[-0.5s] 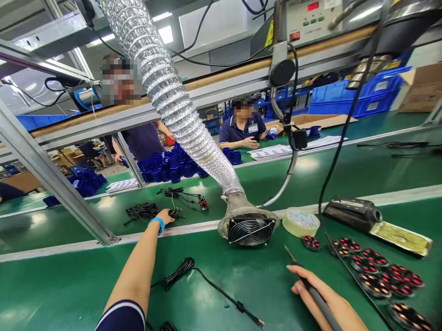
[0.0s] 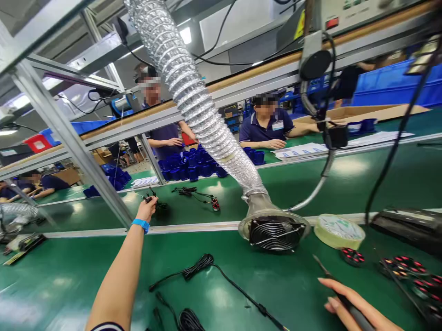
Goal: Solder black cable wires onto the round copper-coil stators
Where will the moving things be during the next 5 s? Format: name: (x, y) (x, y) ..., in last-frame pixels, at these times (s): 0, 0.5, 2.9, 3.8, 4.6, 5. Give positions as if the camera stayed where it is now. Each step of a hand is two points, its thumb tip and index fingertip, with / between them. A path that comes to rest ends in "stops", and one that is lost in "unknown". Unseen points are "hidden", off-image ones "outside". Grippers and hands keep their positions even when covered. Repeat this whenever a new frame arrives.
soldering iron: (349, 305) hidden outside outside outside outside
bundle of black cables: (155, 204) (189, 265) hidden (137, 249) stops
coiled black cable: (198, 267) (198, 267) (198, 267) (208, 267) (221, 280) (220, 279)
red copper-coil stator: (352, 257) (352, 257) (352, 257) (352, 257) (319, 302) (313, 311)
left hand: (161, 197)/(161, 198) (177, 245)/(174, 245) unknown

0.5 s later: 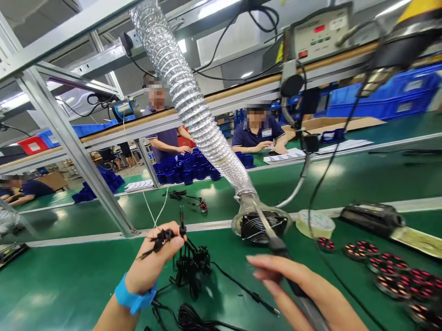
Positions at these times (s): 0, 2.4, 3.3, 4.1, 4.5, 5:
soldering iron: hidden (410, 321) outside (332, 311) (324, 306) (319, 313)
bundle of black cables: (188, 262) hidden (135, 250) stops
coiled black cable: (207, 264) (207, 264) (206, 260) (219, 270) (218, 269) (224, 267)
red copper-coil stator: (325, 244) (325, 244) (325, 244) (302, 284) (297, 292) (294, 297)

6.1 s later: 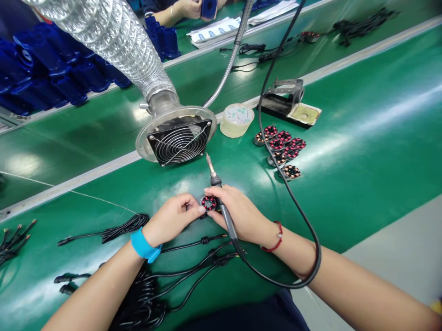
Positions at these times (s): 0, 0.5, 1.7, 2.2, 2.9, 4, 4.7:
soldering iron: (225, 211) (226, 211) (245, 206) (241, 209) (257, 212) (285, 215) (229, 212)
left hand: (204, 206)/(196, 213) (195, 193)/(194, 200) (204, 208)/(201, 206) (208, 206)/(206, 214) (200, 203)/(199, 207) stops
right hand: (212, 209)/(204, 193) (213, 208)/(206, 192) (222, 204)/(220, 184) (218, 210)/(218, 187) (228, 199)/(220, 182) (240, 204)/(240, 207) (213, 204)/(203, 193)

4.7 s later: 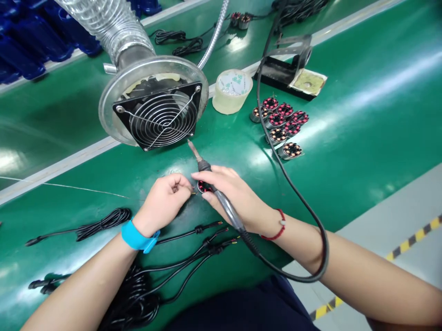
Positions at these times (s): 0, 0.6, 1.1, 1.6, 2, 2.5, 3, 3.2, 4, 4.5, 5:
soldering iron: (222, 200) (210, 201) (211, 196) (212, 191) (219, 190) (274, 200) (303, 207) (301, 208) (227, 206) (220, 201) (225, 199)
coiled black cable: (104, 224) (89, 236) (147, 209) (186, 190) (98, 231) (104, 226) (110, 225) (110, 225) (107, 226) (99, 232) (99, 233)
red copper-coil stator: (204, 186) (192, 186) (195, 185) (197, 184) (204, 184) (207, 188) (207, 188) (207, 188) (205, 188) (199, 187) (202, 186)

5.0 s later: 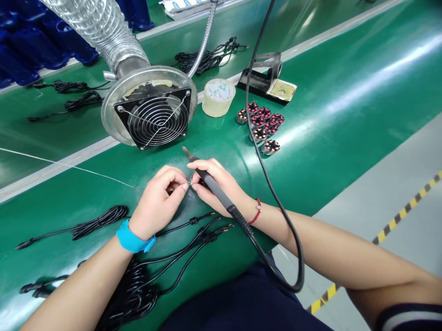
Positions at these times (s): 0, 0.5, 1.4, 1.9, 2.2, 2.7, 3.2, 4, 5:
soldering iron: (215, 188) (220, 189) (233, 190) (267, 184) (266, 184) (241, 183) (209, 192) (207, 197) (220, 188)
red copper-coil stator: (195, 179) (195, 180) (196, 178) (198, 178) (198, 178) (198, 179) (195, 181) (197, 184) (209, 178)
left hand: (186, 185)/(186, 190) (182, 187)/(186, 193) (185, 186)/(186, 191) (186, 186)/(187, 189) (186, 186)/(188, 189) (185, 186)/(188, 189) (184, 188)/(185, 182) (191, 182)/(186, 191) (142, 194)/(144, 190)
right hand: (197, 183)/(185, 169) (200, 183)/(187, 173) (203, 177)/(193, 167) (225, 184)/(225, 183) (224, 181)/(222, 188) (211, 173)/(202, 159) (198, 181)/(186, 176) (197, 185)/(184, 173) (201, 184)/(198, 165)

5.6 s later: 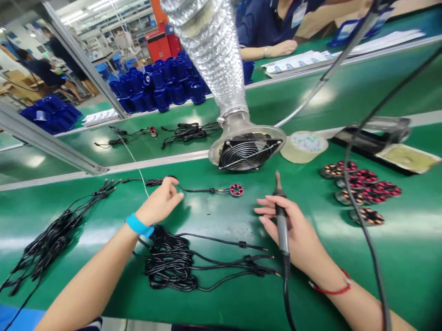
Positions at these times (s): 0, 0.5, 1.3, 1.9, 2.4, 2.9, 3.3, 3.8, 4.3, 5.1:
soldering iron: (282, 230) (284, 241) (383, 235) (275, 225) (269, 227) (275, 229) (272, 227) (272, 230) (277, 228) (278, 227)
orange copper-coil stator: (367, 217) (367, 217) (367, 214) (256, 211) (255, 215) (262, 212) (261, 211) (261, 212) (263, 212) (264, 210)
coiled black cable: (218, 240) (218, 240) (230, 231) (229, 228) (234, 228) stops
left hand: (183, 193)/(180, 187) (260, 193)/(258, 201) (235, 230)/(235, 233) (238, 221)/(238, 223) (248, 213)/(241, 223) (259, 204)/(249, 207) (257, 208)/(248, 216) (260, 211)/(250, 216) (246, 205)/(249, 207) (250, 219)/(245, 222)
right hand: (260, 218)/(263, 202) (266, 224)/(260, 211) (364, 220)/(357, 209) (273, 221)/(254, 202) (258, 223)/(252, 205) (255, 217)/(258, 202) (255, 212)/(256, 199) (256, 213)/(256, 202) (253, 214)/(260, 201) (273, 218)/(260, 201)

